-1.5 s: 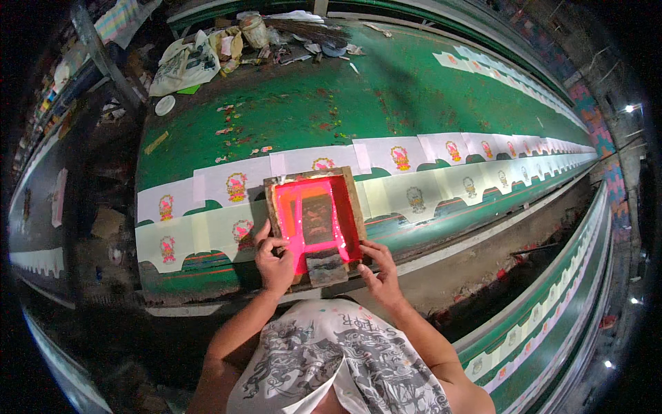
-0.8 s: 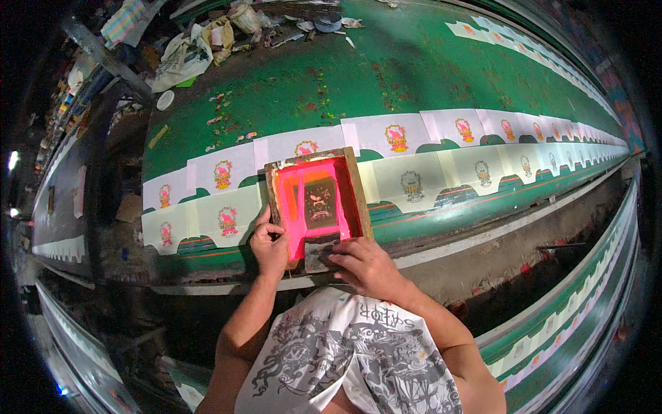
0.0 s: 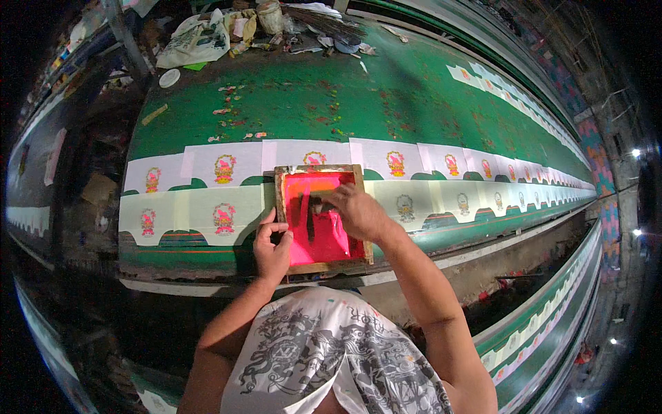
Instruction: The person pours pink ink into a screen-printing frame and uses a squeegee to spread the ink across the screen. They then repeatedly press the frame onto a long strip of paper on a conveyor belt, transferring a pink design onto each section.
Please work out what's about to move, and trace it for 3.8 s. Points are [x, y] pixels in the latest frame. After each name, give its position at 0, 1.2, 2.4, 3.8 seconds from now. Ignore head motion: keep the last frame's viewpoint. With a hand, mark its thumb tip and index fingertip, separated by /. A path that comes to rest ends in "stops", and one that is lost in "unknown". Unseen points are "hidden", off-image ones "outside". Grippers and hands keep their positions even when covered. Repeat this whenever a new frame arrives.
wooden screen-printing frame: [322, 218] [321, 219] [395, 213] [395, 214]
small dark squeegee: [324, 204] [319, 207] [405, 251] [389, 210]
left hand: [287, 233]/[285, 229] [289, 235]/[281, 216] [360, 233]/[362, 227] [362, 229]/[361, 218]
right hand: [339, 215]/[326, 201] [333, 219]/[319, 202] [431, 251]/[434, 235] [411, 220]/[402, 205]

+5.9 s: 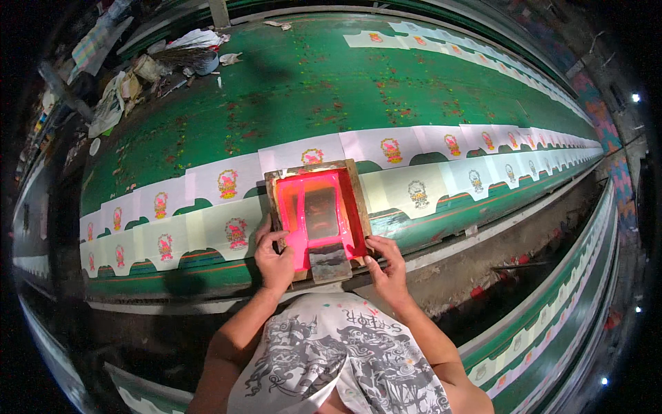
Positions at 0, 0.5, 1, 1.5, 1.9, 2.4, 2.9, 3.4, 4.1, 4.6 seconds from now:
wooden screen-printing frame: [319, 217] [331, 213] [329, 214] [334, 218] [334, 215] [333, 214] [331, 214] [382, 201] [414, 195] [404, 196]
small dark squeegee: [330, 264] [330, 264] [334, 239] [338, 218] [346, 248] [338, 203] [334, 262] [361, 252] [361, 252] [374, 245]
left hand: [287, 245]/[286, 235] [296, 242]/[292, 234] [299, 243]/[297, 239] [304, 244]/[302, 239] [303, 236]/[296, 225] [301, 234]/[297, 226] [299, 240]/[298, 228] [350, 228]/[351, 221] [377, 220]/[376, 215] [378, 222]/[378, 218]
right hand: [363, 260]/[365, 242] [366, 264]/[365, 247] [356, 247]/[341, 234] [349, 227]/[330, 210] [360, 253]/[338, 238] [346, 213]/[326, 196] [350, 274]/[335, 257] [424, 239]/[426, 223] [450, 240]/[452, 222] [436, 237]/[425, 226]

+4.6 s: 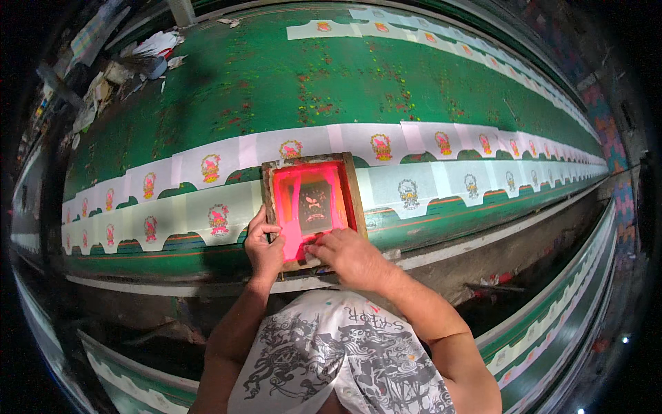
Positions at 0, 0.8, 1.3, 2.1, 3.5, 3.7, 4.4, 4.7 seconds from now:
wooden screen-printing frame: [313, 209] [318, 210] [318, 210] [314, 210] [396, 198] [399, 201] stops
small dark squeegee: [318, 252] [334, 236] [332, 180] [316, 255] [361, 248] [369, 249] [377, 202] [381, 234]
left hand: [280, 235]/[277, 231] [286, 233]/[283, 223] [283, 226]/[278, 215] [279, 235]/[278, 221] [363, 222]/[365, 216] [367, 224]/[370, 217] [373, 217]/[367, 208] [371, 217]/[366, 206]
right hand: [329, 263]/[316, 248] [329, 251]/[313, 235] [332, 196]/[314, 175] [334, 273]/[329, 254] [420, 254]/[414, 238] [422, 249]/[414, 233] [418, 206]/[410, 192] [424, 238]/[413, 222]

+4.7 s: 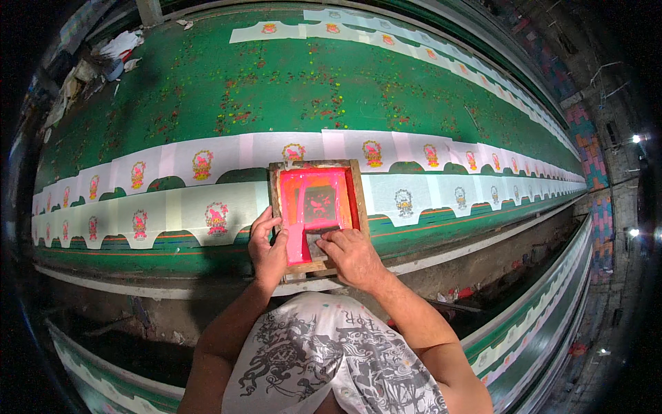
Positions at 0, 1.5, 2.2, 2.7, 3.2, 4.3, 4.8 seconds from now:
wooden screen-printing frame: [319, 215] [335, 210] [397, 206] [387, 205] [392, 207] stops
small dark squeegee: [322, 245] [325, 249] [325, 249] [344, 247] [362, 181] [377, 191] [386, 236]
left hand: [284, 231]/[278, 220] [298, 233]/[299, 224] [358, 226]/[359, 215] [358, 227]/[359, 219] [362, 230]/[363, 224] [366, 229]/[367, 225] [368, 229]/[370, 224]
right hand: [337, 259]/[321, 241] [375, 255]/[379, 238] [430, 250]/[435, 236] [407, 255]/[401, 244] [415, 185]/[405, 178] [416, 198]/[404, 188] [416, 243]/[405, 230]

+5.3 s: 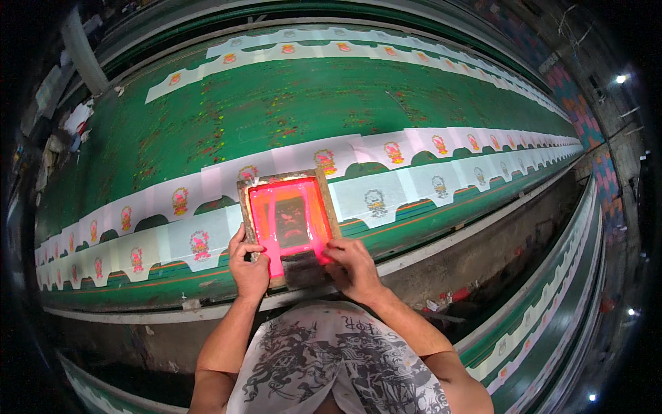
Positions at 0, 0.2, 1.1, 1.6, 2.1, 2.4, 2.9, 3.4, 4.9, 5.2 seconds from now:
wooden screen-printing frame: [292, 226] [318, 216] [362, 208] [364, 208] [368, 208] [371, 208] [370, 209] [372, 209] [433, 191] [435, 191]
small dark squeegee: [303, 270] [303, 270] [369, 248] [371, 246] [379, 229] [366, 187] [381, 237] [367, 183] [449, 223] [449, 223]
left hand: [262, 254]/[261, 250] [286, 247]/[286, 243] [334, 233]/[333, 229] [337, 234]/[335, 231] [343, 235]/[342, 232] [345, 235]/[345, 231] [339, 229]/[338, 219] [339, 228]/[334, 217] [408, 215]/[410, 207] [406, 217]/[408, 209]
right hand: [331, 268]/[327, 250] [362, 252]/[364, 237] [402, 258]/[399, 242] [392, 253]/[382, 244] [395, 231]/[382, 227] [381, 189]/[367, 184] [389, 244]/[379, 233] [382, 187]/[365, 179] [464, 223]/[465, 209] [465, 225]/[466, 212]

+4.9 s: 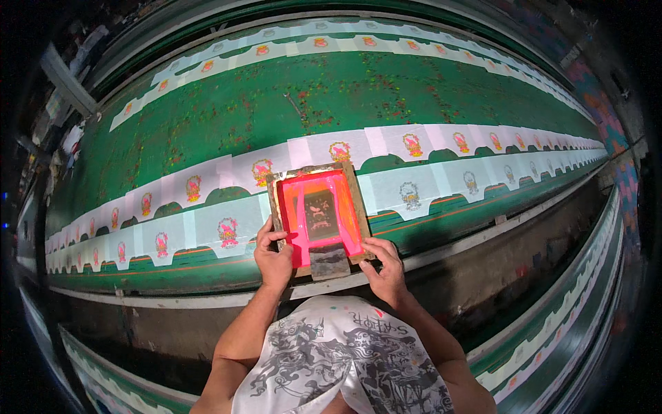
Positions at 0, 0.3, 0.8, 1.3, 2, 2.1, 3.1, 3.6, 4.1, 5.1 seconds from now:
wooden screen-printing frame: [320, 218] [320, 218] [321, 218] [324, 219] [325, 222] [325, 222] [335, 214] [401, 201] [406, 200] [406, 198]
small dark squeegee: [329, 263] [329, 263] [328, 249] [320, 200] [320, 197] [321, 194] [345, 258] [345, 258] [412, 241] [413, 214]
left hand: [288, 244]/[285, 236] [288, 246]/[284, 239] [291, 247]/[289, 241] [295, 248]/[294, 243] [296, 251]/[297, 245] [296, 250]/[297, 245] [302, 242]/[301, 241] [370, 227]/[370, 223] [371, 229]/[372, 225] [378, 220]/[376, 213]
right hand: [361, 264]/[364, 246] [354, 270]/[353, 252] [343, 257]/[324, 247] [332, 208]/[318, 198] [334, 204]/[317, 197] [334, 198]/[316, 191] [372, 258]/[375, 238] [440, 240]/[443, 223] [432, 251]/[432, 233] [423, 224]/[412, 215]

